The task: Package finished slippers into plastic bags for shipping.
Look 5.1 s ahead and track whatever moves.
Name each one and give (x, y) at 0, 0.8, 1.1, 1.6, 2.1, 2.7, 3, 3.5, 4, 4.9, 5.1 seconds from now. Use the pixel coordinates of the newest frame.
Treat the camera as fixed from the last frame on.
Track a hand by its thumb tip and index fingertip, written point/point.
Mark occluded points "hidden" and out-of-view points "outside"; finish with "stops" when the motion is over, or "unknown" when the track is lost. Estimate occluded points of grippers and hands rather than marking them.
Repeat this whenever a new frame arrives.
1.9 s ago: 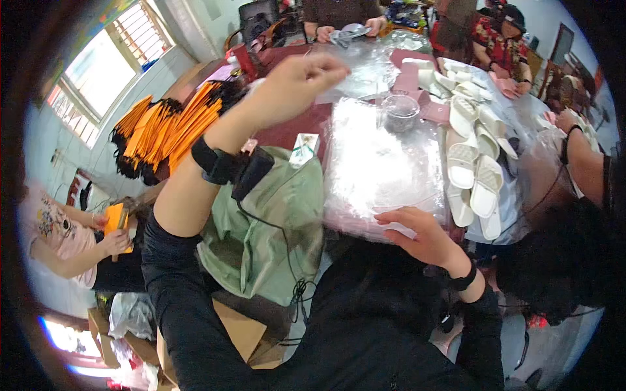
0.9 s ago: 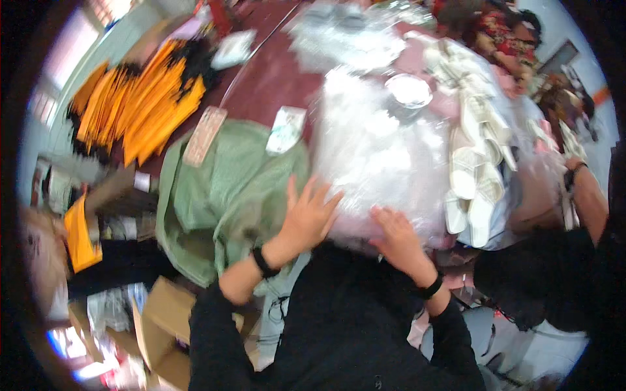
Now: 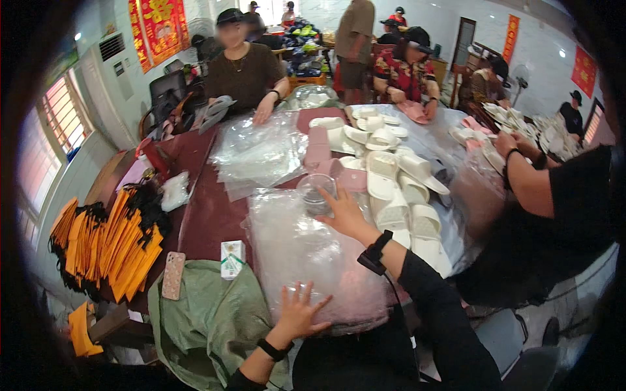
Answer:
clear plastic cup: (317, 194) (275, 211) (250, 205) (255, 203) stops
pair of white slippers: (399, 176) (399, 176) (399, 176) (402, 175) (402, 172) (361, 325) (361, 340) (361, 309) (347, 265) (335, 244) (347, 251)
clear plastic bag: (311, 256) (311, 256) (311, 256) (311, 256) (311, 256) (311, 256) (311, 256) (317, 252) (324, 255) (320, 252) (320, 258)
left hand: (329, 322)/(330, 295) (337, 329)/(338, 301) (331, 333)/(335, 305) (327, 328)/(327, 301) (319, 324)/(328, 302) (318, 308)/(322, 289) (322, 298)/(335, 288) (323, 287)/(331, 273) (340, 291)/(350, 275) (316, 304)/(315, 275) (308, 299)/(292, 282)
right hand: (319, 217)/(322, 189) (284, 224)/(284, 201) (258, 226)/(255, 206) (390, 182)/(420, 173) (407, 164)/(411, 167) (373, 329)/(363, 316) (377, 339)/(370, 325) (375, 317)/(372, 309) (345, 283)/(346, 272) (337, 257)/(342, 245) (344, 271)/(350, 257)

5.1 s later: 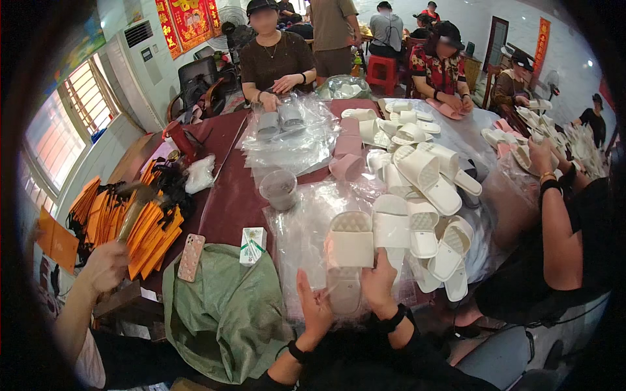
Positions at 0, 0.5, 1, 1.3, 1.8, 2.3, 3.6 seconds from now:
pair of white slippers: (370, 244) (364, 256) (352, 257) (356, 253) (327, 318) (321, 294) hidden
clear plastic bag: (342, 249) (346, 248) (350, 251) (356, 243) (331, 319) (322, 299) hidden
left hand: (325, 290)/(311, 271) (341, 309)/(338, 290) (330, 296)/(330, 294) (308, 267)/(308, 272) (259, 336)/(260, 306) (291, 335)/(296, 331) (248, 342)/(241, 329)
right hand: (365, 264)/(373, 250) (364, 258)/(372, 251) (406, 272)/(418, 260) (430, 236)/(432, 238) (387, 305)/(388, 282) (349, 298)/(350, 276) (315, 318)/(309, 296)

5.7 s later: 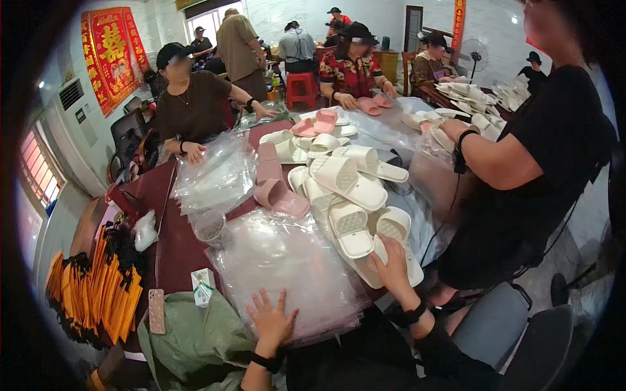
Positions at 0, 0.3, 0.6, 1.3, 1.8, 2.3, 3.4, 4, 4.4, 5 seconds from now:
pair of white slippers: (372, 233) (371, 225) (370, 229) (360, 230) (360, 228) (359, 227) (303, 302) (315, 350) (329, 319) (324, 302)
clear plastic bag: (286, 274) (286, 274) (286, 274) (286, 274) (286, 274) (286, 274) (286, 274) (281, 263) (276, 256) (285, 265)
right hand: (374, 254)/(380, 235) (359, 229)/(365, 217) (362, 240)/(364, 224) (345, 233)/(349, 216) (347, 230)/(353, 213) (349, 228)/(356, 210) (327, 319)/(322, 305) (357, 362)/(328, 349) (352, 343)/(335, 321) (331, 324)/(327, 308)

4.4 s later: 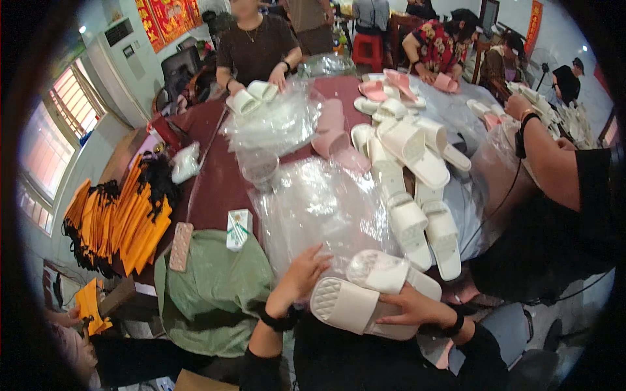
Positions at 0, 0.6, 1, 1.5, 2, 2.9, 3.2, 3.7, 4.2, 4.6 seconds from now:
pair of white slippers: (374, 295) (369, 275) (355, 242) (349, 235) (345, 233) (333, 225) (333, 225) (333, 225) (309, 250) (224, 324)
clear plastic bag: (323, 215) (332, 226) (341, 233) (336, 235) (336, 230) (334, 235) (338, 240) (336, 243) (315, 262) (220, 340)
left hand: (325, 264)/(328, 255) (352, 280)/(357, 257) (361, 309)/(367, 282) (318, 301)/(327, 278) (326, 292)/(306, 271) (300, 284)/(301, 273) (304, 283)/(314, 276) (300, 280)/(318, 270) (279, 286)/(264, 255) (185, 344)/(158, 340)
right hand: (379, 323)/(369, 296) (362, 298)/(363, 280) (349, 274)/(352, 256) (339, 258)/(348, 241) (334, 252)/(342, 232) (348, 275)/(349, 250) (361, 276)/(363, 250) (362, 284)/(365, 263) (353, 334)/(341, 325) (341, 294)/(342, 267)

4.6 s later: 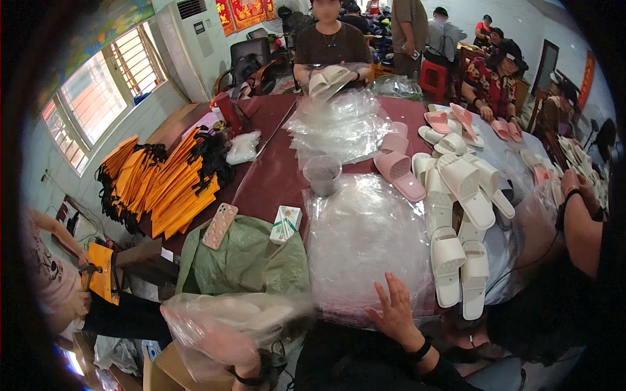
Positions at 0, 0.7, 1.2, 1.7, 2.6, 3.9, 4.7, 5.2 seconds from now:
left hand: (197, 323)/(168, 311) (230, 286)/(232, 281) (325, 302)/(325, 286) (363, 296)/(366, 281) (358, 297)/(360, 281) (360, 296)/(362, 279) stops
right hand: (366, 311)/(375, 284) (365, 305)/(376, 279) (372, 312)/(378, 294) (425, 348)/(419, 343) (406, 333)/(403, 328) (398, 328)/(395, 324) (399, 315)/(400, 295) (442, 272)/(449, 259)

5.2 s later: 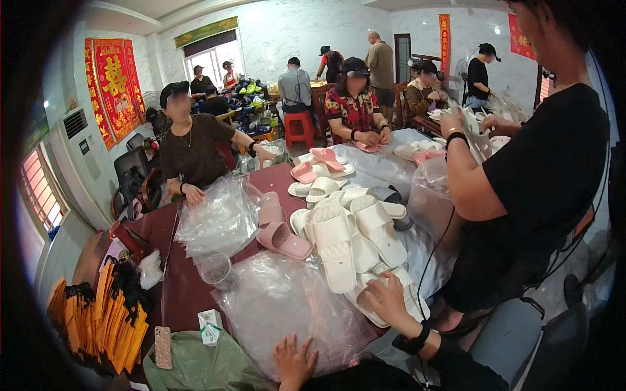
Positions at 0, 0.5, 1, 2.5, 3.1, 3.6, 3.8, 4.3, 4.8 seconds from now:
pair of white slippers: (356, 239) (356, 239) (356, 239) (360, 244) (343, 242) (263, 348) (283, 338) (357, 325) (343, 339)
left hand: (315, 353)/(308, 339) (313, 354)/(307, 339) (306, 352)/(302, 337) (317, 351)/(311, 337) (316, 354)/(311, 339) (289, 379)/(287, 364) (280, 384)/(280, 371) (305, 377)/(294, 365) (278, 382)/(277, 371)
right hand: (367, 299)/(367, 286) (402, 305)/(401, 293) (464, 310)/(466, 295) (354, 263)/(360, 245) (343, 262)/(338, 247) (279, 367)/(266, 344) (286, 362)/(272, 341) (356, 339)/(346, 329) (352, 361)/(336, 342)

